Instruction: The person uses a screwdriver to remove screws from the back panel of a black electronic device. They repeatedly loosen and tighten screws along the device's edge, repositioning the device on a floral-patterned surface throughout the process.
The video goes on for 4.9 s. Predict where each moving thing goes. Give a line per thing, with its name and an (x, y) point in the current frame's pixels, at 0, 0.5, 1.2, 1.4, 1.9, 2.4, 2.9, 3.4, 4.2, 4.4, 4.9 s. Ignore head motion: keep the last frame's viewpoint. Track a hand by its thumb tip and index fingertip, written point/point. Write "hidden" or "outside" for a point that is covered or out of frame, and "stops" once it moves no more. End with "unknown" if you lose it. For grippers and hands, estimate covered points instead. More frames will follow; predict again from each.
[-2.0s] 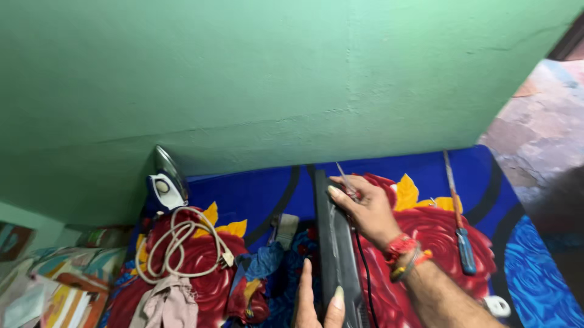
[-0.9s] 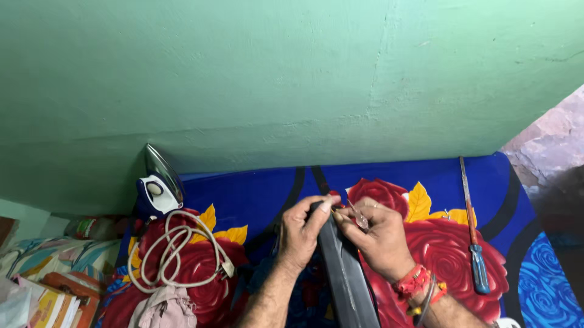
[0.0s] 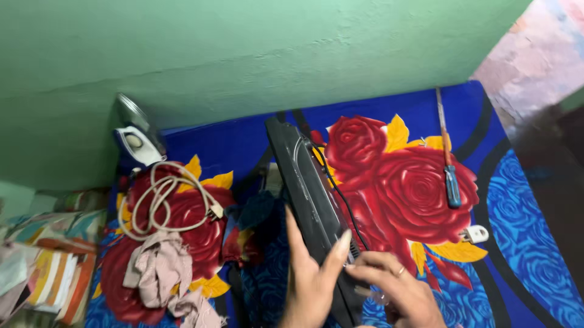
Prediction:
black induction cooktop: (317, 214) (333, 220) (334, 214) (332, 211) (317, 220) (319, 231) (341, 210) (352, 203) (355, 200) (349, 197) (314, 209)
small clear-handled tester screwdriver: (379, 297) (384, 323) (384, 321) (375, 321) hidden hidden hidden (398, 297) (393, 258) (392, 248) (389, 223)
left hand: (346, 235)/(295, 197) (338, 263)/(314, 226) (349, 260)/(315, 226) (348, 255)/(309, 224) (293, 267)/(273, 237) (294, 290)/(263, 276) (337, 271)/(319, 260) (350, 267)/(339, 254) (270, 209)/(281, 219) (283, 207)/(284, 207) (247, 223)/(235, 222)
right hand: (359, 327)/(358, 272) (364, 324)/(359, 272) (370, 305)/(371, 269) (366, 295)/(370, 267) (314, 306)/(323, 281) (336, 303)/(327, 297) (382, 291)/(374, 281) (409, 283)/(385, 260) (407, 270)/(405, 261) (407, 267)/(403, 257) (384, 231)/(387, 212)

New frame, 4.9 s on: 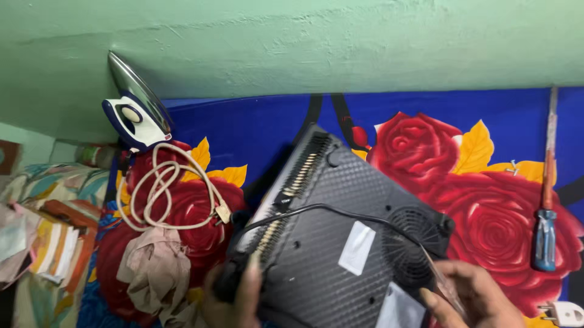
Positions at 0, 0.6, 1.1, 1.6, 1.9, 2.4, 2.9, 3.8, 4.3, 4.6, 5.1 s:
black induction cooktop: (342, 251) (339, 239) (336, 236) (339, 232) (337, 235) (335, 232) (326, 228) (353, 256) (367, 261) (375, 266) (354, 234)
small clear-handled tester screwdriver: (445, 287) (365, 264) (350, 267) (343, 291) (338, 284) (337, 278) (354, 269) (399, 237) (424, 216) (439, 193) (451, 177)
left hand: (251, 261)/(237, 254) (243, 244)/(238, 233) (242, 245)/(237, 229) (216, 255)/(238, 232) (219, 259)/(231, 238) (224, 254)/(238, 237) (217, 249)/(232, 229) (235, 243)/(225, 211) (270, 225)/(246, 188) (298, 213)/(261, 172) (275, 219)/(278, 194)
right hand: (435, 296)/(444, 269) (370, 272)/(369, 248) (356, 272)/(352, 251) (348, 290)/(345, 276) (348, 287)/(348, 277) (359, 295)/(354, 277) (370, 264)/(382, 286) (354, 255)/(386, 199) (371, 232)/(407, 196) (390, 214)/(426, 171) (416, 197)/(428, 171)

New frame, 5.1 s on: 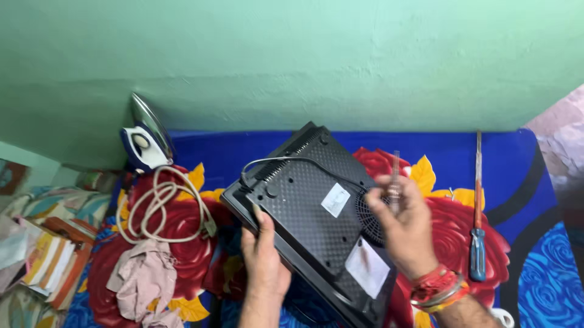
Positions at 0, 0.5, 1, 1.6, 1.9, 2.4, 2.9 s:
black induction cooktop: (319, 223) (332, 218) (338, 218) (345, 218) stops
small clear-handled tester screwdriver: (394, 189) (407, 222) (393, 232) (386, 228) (388, 239) (389, 258) (366, 282)
left hand: (262, 214)/(266, 199) (267, 211)/(287, 198) (275, 214)/(287, 204) (290, 202)/(295, 199) (299, 221)/(289, 221) (333, 272)/(299, 245) (333, 278)/(295, 247)
right hand: (370, 203)/(378, 184) (393, 228)/(396, 218) (383, 235)/(390, 224) (385, 240)/(391, 229) (382, 247)/(391, 233) (393, 273)/(397, 259) (363, 290)/(368, 270)

